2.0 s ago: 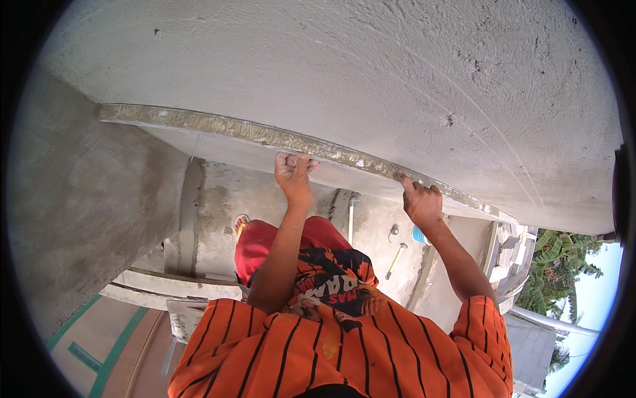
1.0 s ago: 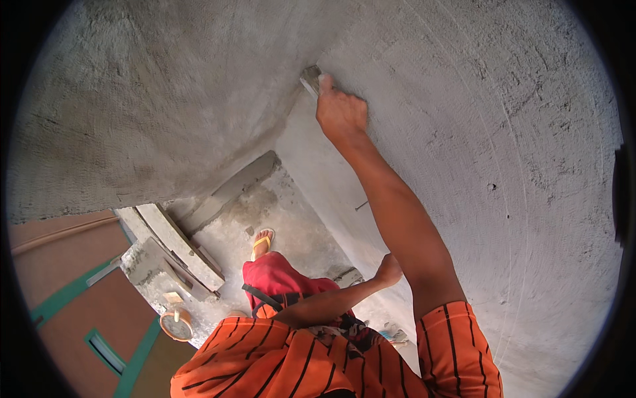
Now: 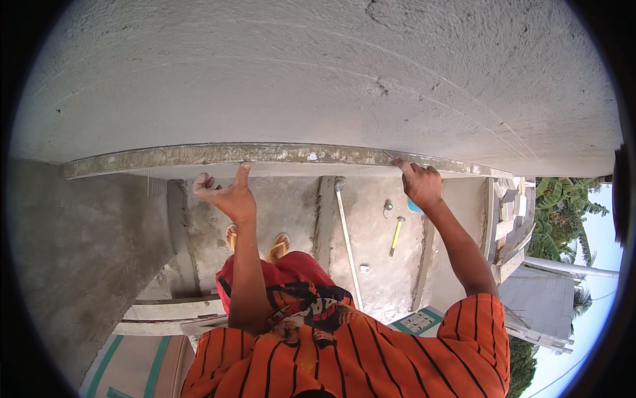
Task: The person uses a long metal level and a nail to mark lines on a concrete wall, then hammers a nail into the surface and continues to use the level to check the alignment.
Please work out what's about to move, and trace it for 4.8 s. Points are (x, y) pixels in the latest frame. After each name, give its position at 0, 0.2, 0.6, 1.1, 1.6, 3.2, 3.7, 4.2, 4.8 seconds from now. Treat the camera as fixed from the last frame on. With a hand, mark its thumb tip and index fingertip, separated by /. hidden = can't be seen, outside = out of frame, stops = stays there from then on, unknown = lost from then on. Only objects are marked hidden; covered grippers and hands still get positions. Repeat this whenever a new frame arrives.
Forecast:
long metal level: (303, 153) (323, 152) (307, 144) (256, 155) (253, 163) hidden (353, 135) (301, 152) (289, 158)
steel marking nail: (391, 156) (447, 164) (361, 179) (201, 163) (174, 147) (438, 154) (439, 172) (235, 154) (304, 145)
left hand: (245, 164)/(210, 174) (231, 162)/(191, 167) (233, 156)/(221, 143) (239, 158)/(231, 149) (231, 161)/(220, 151) unknown
right hand: (408, 173)/(399, 160) (452, 180)/(451, 168) (369, 187)/(366, 180) (219, 159)/(214, 161) (182, 145)/(169, 144) (438, 162)/(439, 158) (435, 179)/(440, 174) (253, 152)/(246, 154) (177, 157)/(172, 150)

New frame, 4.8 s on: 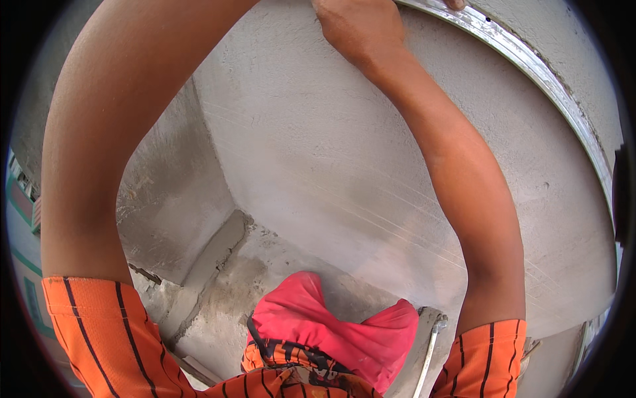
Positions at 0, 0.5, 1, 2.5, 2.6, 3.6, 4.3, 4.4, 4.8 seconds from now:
long metal level: (512, 48) (581, 133) hidden (450, 7) (450, 7) (455, 8) stops
steel marking nail: (515, 91) (565, 131) (610, 247) (323, 4) (291, 12) hidden hidden hidden outside
right hand: (325, 0)/outside (567, 151)/(567, 139) (608, 257)/(611, 251) (490, 66)/(500, 42) (489, 68)/(500, 42) (525, 78)/(499, 44) (528, 71)/(502, 45) (531, 71)/(502, 43) (532, 72)/(500, 40)

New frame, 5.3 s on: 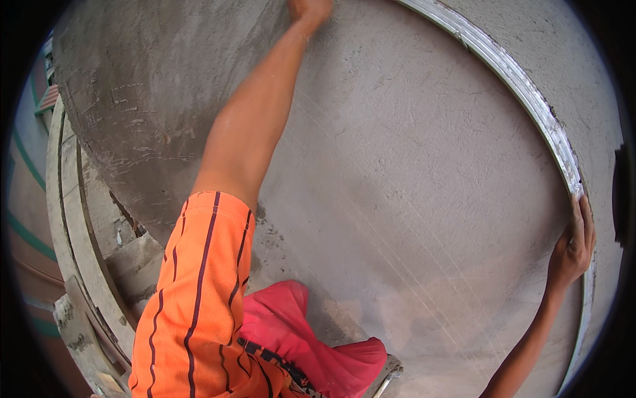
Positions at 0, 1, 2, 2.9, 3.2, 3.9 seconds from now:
long metal level: (559, 147) (562, 154) (559, 156) (561, 155) (558, 151) (553, 159)
steel marking nail: (464, 50) (465, 53) (362, 4) (423, 30) (445, 43) (415, 31)
left hand: outside (465, 76)/(461, 65) (363, 11)/(359, 5) (428, 41)/(423, 31) (448, 57)/(443, 45) (430, 55)/(430, 41)
right hand: (578, 225)/(575, 198) (578, 227)/(574, 198) (570, 228)/(571, 199) (573, 220)/(572, 200) (571, 221)/(571, 196) (567, 214)/(584, 189)

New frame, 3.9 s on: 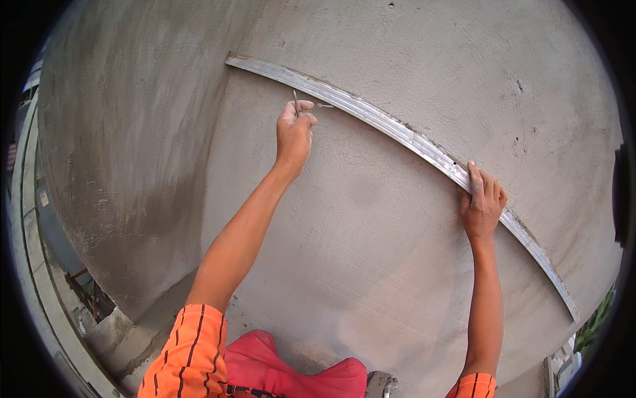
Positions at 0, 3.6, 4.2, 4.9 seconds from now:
long metal level: (435, 156) (578, 192) (367, 252) (289, 218)
steel marking nail: (296, 102) (208, 76) (145, 104) (137, 245)
left hand: (309, 118)/(310, 106) (218, 77)/(222, 83) (154, 102)/(148, 103) (146, 248)/(141, 253)
right hand: (468, 190)/(471, 163) (559, 207)/(581, 184) (379, 280)/(395, 249) (409, 352)/(410, 320)

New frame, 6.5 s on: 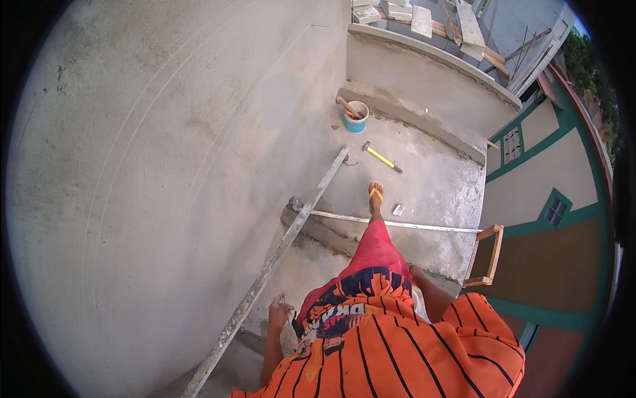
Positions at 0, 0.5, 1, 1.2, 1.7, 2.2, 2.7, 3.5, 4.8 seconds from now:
long metal level: (276, 257) (276, 257) (276, 257) (276, 257) (276, 257) (299, 250) (305, 236) (320, 183) (312, 58)
steel marking nail: (281, 298) (333, 211) (325, 194) (302, 241) (323, 271) (300, 280) (297, 278) (311, 215) (309, 101)
left hand: (287, 306)/(286, 295) (337, 218)/(335, 216) (327, 193)/(325, 193) (300, 238)/(300, 237) (301, 270)/(304, 274) (272, 279)/(281, 288) (270, 280)/(277, 280) (275, 217)/(278, 215) (277, 89)/(276, 101)
right hand: (399, 275)/(401, 273) (403, 190)/(404, 190) (409, 169)/(408, 171) (412, 153)/(412, 156) (418, 116)/(417, 118) (420, 109)/(420, 110) (421, 115)/(422, 116) (406, 115)/(405, 121) (350, 20)/(348, 26)

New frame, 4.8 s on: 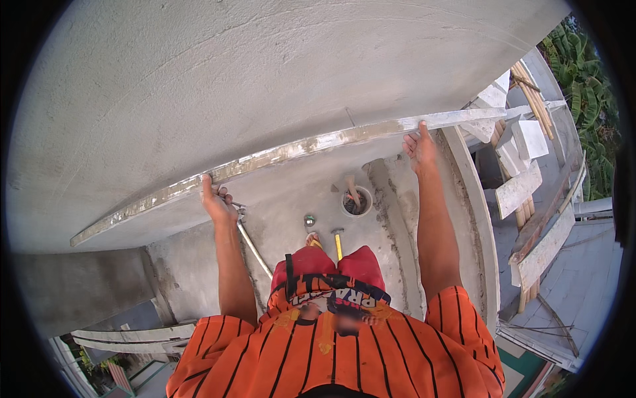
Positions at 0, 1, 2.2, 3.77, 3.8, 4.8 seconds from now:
long metal level: (293, 150) (291, 137) (253, 144) (256, 138) (261, 137) (251, 147)
steel marking nail: (236, 205) (241, 191) (231, 200) (234, 204) (234, 202) (241, 202)
right hand: (417, 125)/(416, 126) (409, 110)/(408, 107) (401, 100)/(387, 105) (384, 136)/(378, 137) (375, 145)/(371, 147) (245, 202)/(241, 202)

